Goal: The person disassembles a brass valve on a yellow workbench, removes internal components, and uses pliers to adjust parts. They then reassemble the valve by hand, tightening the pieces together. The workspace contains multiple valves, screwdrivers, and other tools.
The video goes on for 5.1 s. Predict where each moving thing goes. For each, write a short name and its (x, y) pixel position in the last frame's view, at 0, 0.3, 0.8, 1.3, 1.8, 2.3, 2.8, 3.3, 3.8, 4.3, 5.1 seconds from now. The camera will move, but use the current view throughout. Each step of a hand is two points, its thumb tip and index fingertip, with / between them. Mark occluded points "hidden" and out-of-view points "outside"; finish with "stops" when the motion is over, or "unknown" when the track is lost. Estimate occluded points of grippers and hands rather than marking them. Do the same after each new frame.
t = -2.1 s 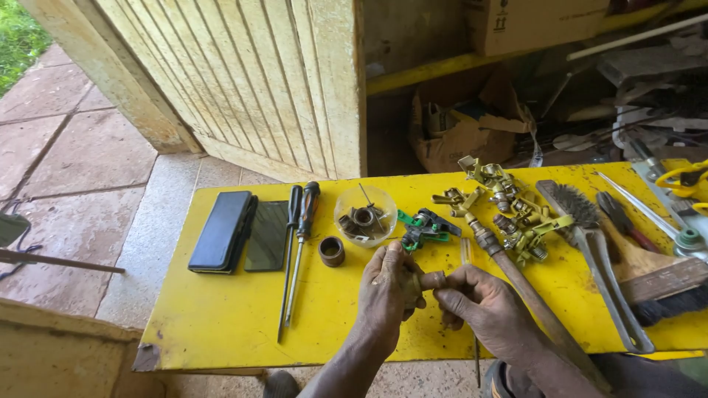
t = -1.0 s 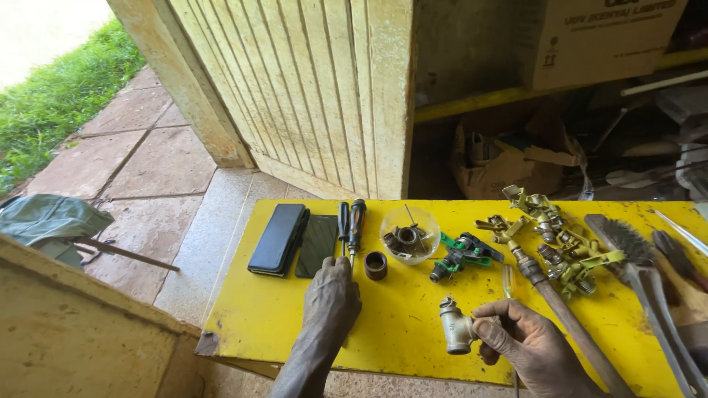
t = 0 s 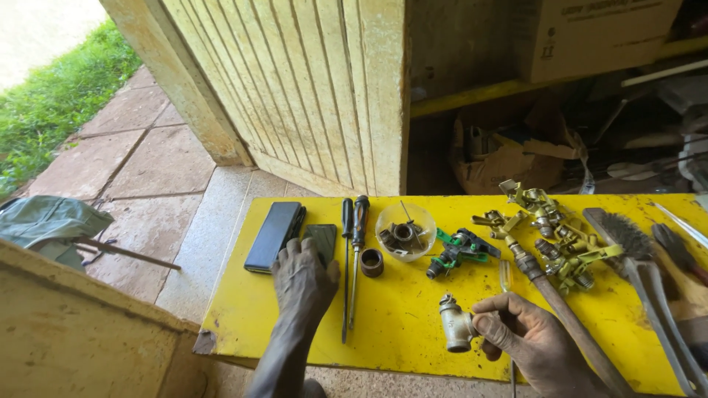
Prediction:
brass valve: (457, 325) (452, 335) (455, 334) (456, 328) (478, 314) (448, 298) (442, 296) (447, 298) (439, 295) (443, 300) (442, 302)
left hand: (333, 263)/(312, 245) (337, 244)/(314, 230) (333, 250)/(313, 223) (336, 241)/(334, 228) (488, 331)/(478, 288) (454, 280)/(450, 292) (440, 270)/(440, 285) (431, 269)/(435, 292) (418, 266)/(438, 278) (422, 268)/(444, 293) (421, 266)/(444, 292)
right hand: (482, 321)/(475, 318) (476, 327)/(469, 328) (479, 328)/(472, 326) (481, 318)/(473, 320) (501, 297)/(489, 309) (476, 318)/(460, 304) (489, 311)/(480, 320) (474, 319)/(467, 293) (459, 325)/(457, 322) (450, 331)/(441, 323) (455, 335)/(465, 348)

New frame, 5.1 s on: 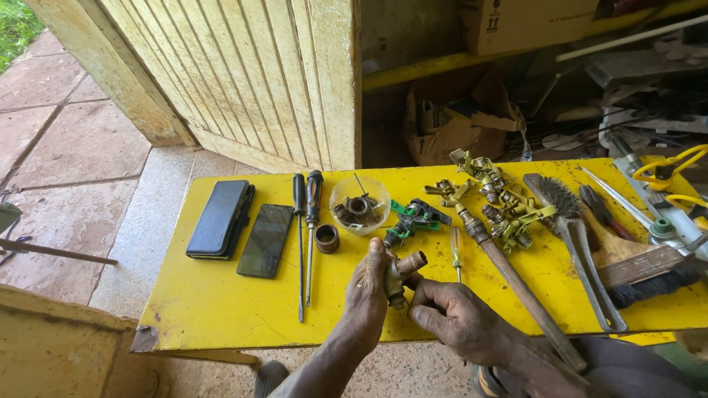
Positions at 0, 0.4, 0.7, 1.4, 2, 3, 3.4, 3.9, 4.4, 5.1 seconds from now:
brass valve: (397, 276) (398, 278) (402, 280) (408, 289) (405, 271) (401, 276) (409, 281) (405, 280) (403, 280) (398, 279)
left hand: (376, 243)/(399, 266) (400, 247)/(390, 259) (405, 252)/(402, 246) (421, 266)/(416, 270) (414, 262)/(407, 267) (412, 262)/(397, 273) (421, 271)/(401, 282) (418, 266)/(400, 280) (414, 263)/(399, 279) (407, 259)/(397, 265)
right hand: (411, 308)/(421, 319) (442, 275)/(442, 287) (414, 296)/(418, 290) (439, 271)/(436, 282) (416, 292)/(412, 285) (419, 290)/(410, 288) (424, 282)/(413, 285) (421, 284)/(410, 288) (431, 283)/(419, 288) (425, 287)/(425, 294)

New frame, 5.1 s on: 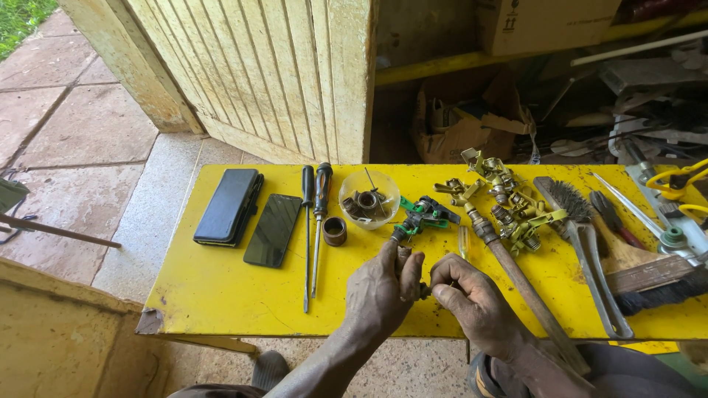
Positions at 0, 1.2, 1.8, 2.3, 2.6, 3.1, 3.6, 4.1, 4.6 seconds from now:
brass valve: (408, 276) (404, 269) (405, 267) (396, 264) (392, 266) (391, 275) (391, 276) (383, 279) (381, 279)
left hand: (419, 256)/(408, 262) (407, 248)/(393, 254) (407, 247)/(400, 250) (396, 241)/(394, 249) (391, 236)/(386, 255) (393, 242)/(385, 265) (388, 241)/(377, 267) (373, 233)/(383, 256) (374, 232)/(383, 264)
right hand: (436, 285)/(435, 292) (414, 295)/(416, 315) (419, 306)/(423, 325) (406, 322)/(411, 330) (430, 290)/(444, 311) (430, 289)/(429, 289) (517, 241)/(518, 239) (673, 258)/(679, 255) (650, 268)/(681, 267)

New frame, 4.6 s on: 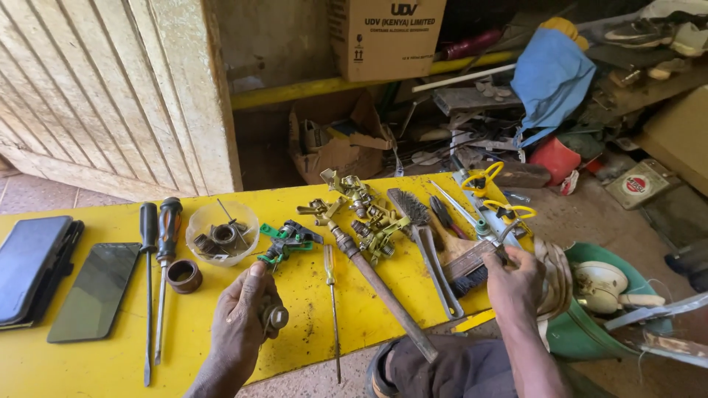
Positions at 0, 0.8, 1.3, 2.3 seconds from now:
red-handled pliers: (446, 220) (446, 220) (444, 221) (460, 207)
wire brush with grey handle: (424, 238) (404, 234) stops
wide wooden paintbrush: (465, 258) (436, 266) stops
left hand: (259, 265)/(274, 297) (267, 267)/(275, 300) (273, 270)/(278, 298) (267, 258)/(274, 287)
right hand: (488, 254)/(506, 249) (468, 253)/(467, 255) (449, 250)/(458, 248) (468, 223)/(493, 245)

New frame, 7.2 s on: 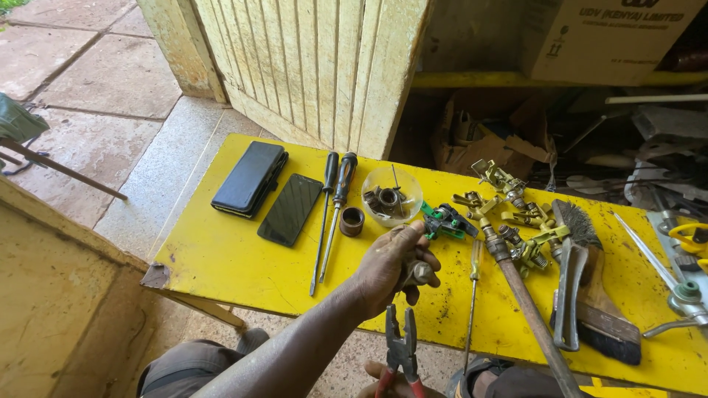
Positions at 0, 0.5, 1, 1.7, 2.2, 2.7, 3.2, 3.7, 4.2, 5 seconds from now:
brass valve: (417, 272) (420, 266) (418, 266) (407, 262) (406, 256) (405, 250) (394, 246) (383, 248) (405, 263) (443, 281)
red-handled pliers: (400, 356) (400, 355) (400, 353) hidden hidden (396, 355) (441, 326) (432, 310) (410, 297) (398, 297)
left hand: (418, 221)/(426, 245) (427, 226)/(416, 250) (425, 227)/(407, 249) (392, 215)/(416, 251) (421, 246)/(418, 251) (418, 244)/(413, 247) (400, 223)/(398, 241) (377, 210)/(383, 241) (409, 240)/(409, 235) (451, 292)/(443, 270)

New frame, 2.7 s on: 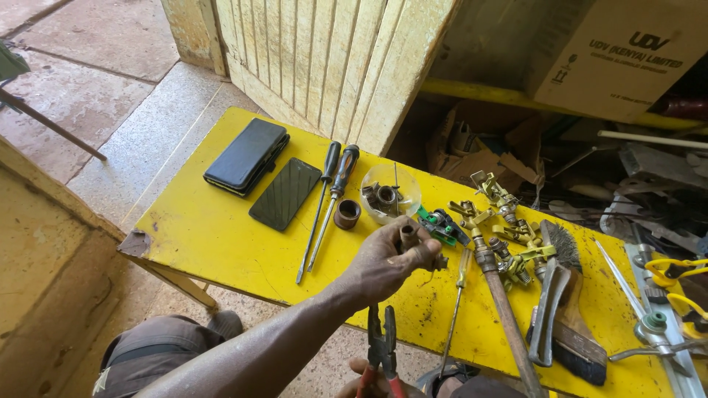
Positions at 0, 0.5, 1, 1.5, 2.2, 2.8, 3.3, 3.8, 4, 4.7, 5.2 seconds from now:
brass valve: (420, 250) (409, 244) (398, 245) (419, 263) (453, 285) (467, 281) (472, 278) (460, 242) (440, 216) (414, 223) (411, 230)
red-handled pliers: (382, 353) (435, 329) (428, 313) (407, 298) (395, 296) stops
clear plastic bowl of small parts: (389, 193) (389, 193) (389, 193) (389, 193) (389, 193) (389, 193) (389, 193) (400, 208) (405, 207) (406, 218) (406, 217)
left hand: (435, 245)/(429, 248) (419, 222)/(413, 239) (398, 206)/(399, 238) (427, 240)/(426, 236) (461, 297)/(455, 274) (472, 297)/(464, 283) (402, 186)/(392, 179) (389, 185)/(377, 193) (380, 178)/(373, 201) (381, 183)/(376, 199) (385, 182)/(381, 194)
right hand: (374, 363)/(342, 368) (413, 374)/(400, 333) (416, 344)/(431, 312) (408, 324)/(422, 286) (464, 301)/(467, 277) (486, 296)/(477, 273) (483, 289)/(474, 264) (466, 245)/(477, 229) (443, 219)/(452, 206) (401, 225)/(421, 222) (402, 224)/(415, 223)

